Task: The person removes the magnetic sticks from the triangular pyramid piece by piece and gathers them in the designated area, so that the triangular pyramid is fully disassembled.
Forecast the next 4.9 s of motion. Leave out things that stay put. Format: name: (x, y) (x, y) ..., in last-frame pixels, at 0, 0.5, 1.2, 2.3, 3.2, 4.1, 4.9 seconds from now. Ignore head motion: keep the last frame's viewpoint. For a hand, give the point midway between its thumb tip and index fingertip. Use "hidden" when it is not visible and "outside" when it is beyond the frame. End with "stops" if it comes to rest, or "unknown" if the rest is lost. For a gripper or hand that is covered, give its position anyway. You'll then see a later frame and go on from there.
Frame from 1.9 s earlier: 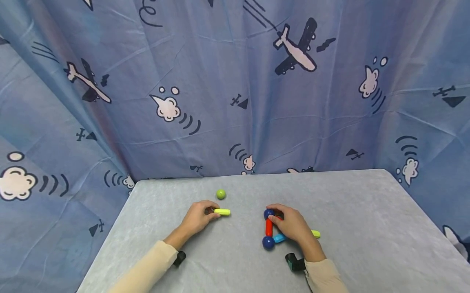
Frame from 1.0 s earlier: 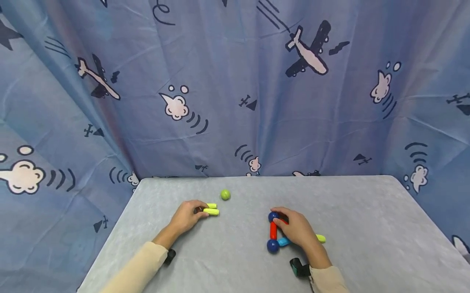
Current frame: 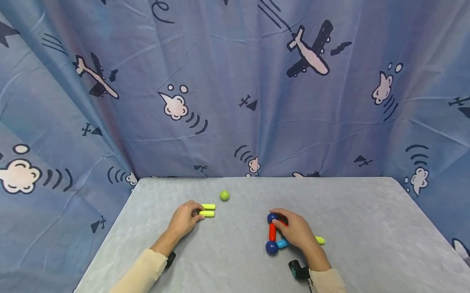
left hand: (213, 213) (211, 212) (212, 211) (212, 209) (211, 208) (277, 217) (283, 220)
right hand: (280, 216) (280, 216) (279, 216) (280, 216) (288, 217) (296, 229) (295, 231)

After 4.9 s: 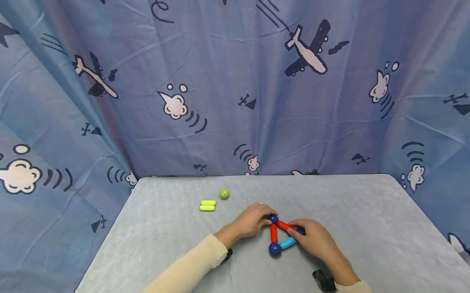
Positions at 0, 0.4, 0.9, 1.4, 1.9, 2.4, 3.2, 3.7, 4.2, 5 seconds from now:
dark blue magnetic ball: (273, 219) (273, 220) (272, 220) (272, 221) (269, 220) (257, 223) (244, 227) (239, 233) stops
red magnetic stick: (274, 234) (274, 235) (274, 235) (273, 235) (272, 234) (265, 236) (257, 235) stops
magnetic stick and ball assembly: (288, 243) (288, 244) (288, 244) (287, 244) (289, 244) (288, 243) (285, 239) (283, 236) (282, 236) (277, 235)
left hand: (282, 217) (283, 220) (282, 220) (281, 219) (278, 218) (268, 222) (257, 227) (250, 233) stops
right hand: (294, 228) (294, 230) (295, 230) (295, 230) (296, 230) (295, 230) (301, 234) (301, 234) (301, 234) (262, 237)

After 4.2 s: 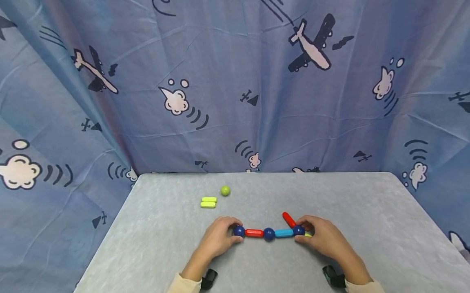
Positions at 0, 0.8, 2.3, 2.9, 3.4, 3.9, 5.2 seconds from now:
right hand: (302, 232) (263, 234) (263, 237) (263, 238) (267, 237) (266, 236) (277, 236)

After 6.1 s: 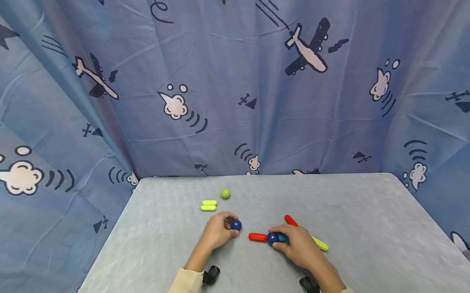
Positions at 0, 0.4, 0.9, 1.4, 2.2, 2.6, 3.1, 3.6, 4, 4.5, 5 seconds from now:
dark blue magnetic ball: (236, 225) (237, 218) (235, 211) (231, 205) (231, 193) (235, 192) stops
left hand: (246, 225) (248, 218) (245, 211) (242, 204) (241, 192) (245, 191) stops

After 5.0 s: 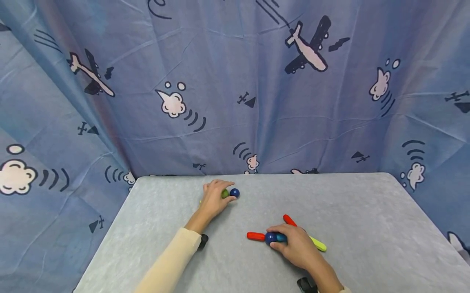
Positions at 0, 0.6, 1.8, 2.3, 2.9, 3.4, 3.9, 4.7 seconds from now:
left hand: (243, 190) (249, 222) (260, 242) stops

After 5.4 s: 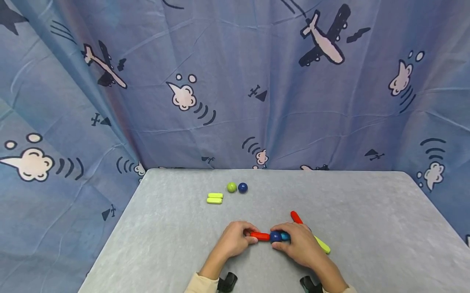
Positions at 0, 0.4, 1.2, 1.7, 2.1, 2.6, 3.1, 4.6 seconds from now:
red magnetic stick: (260, 236) (259, 236) (259, 236) (251, 231) (252, 232) (237, 224) (219, 213) (214, 207)
left hand: (266, 237) (266, 237) (265, 236) (259, 232) (258, 233) (244, 224) (227, 214) (219, 209)

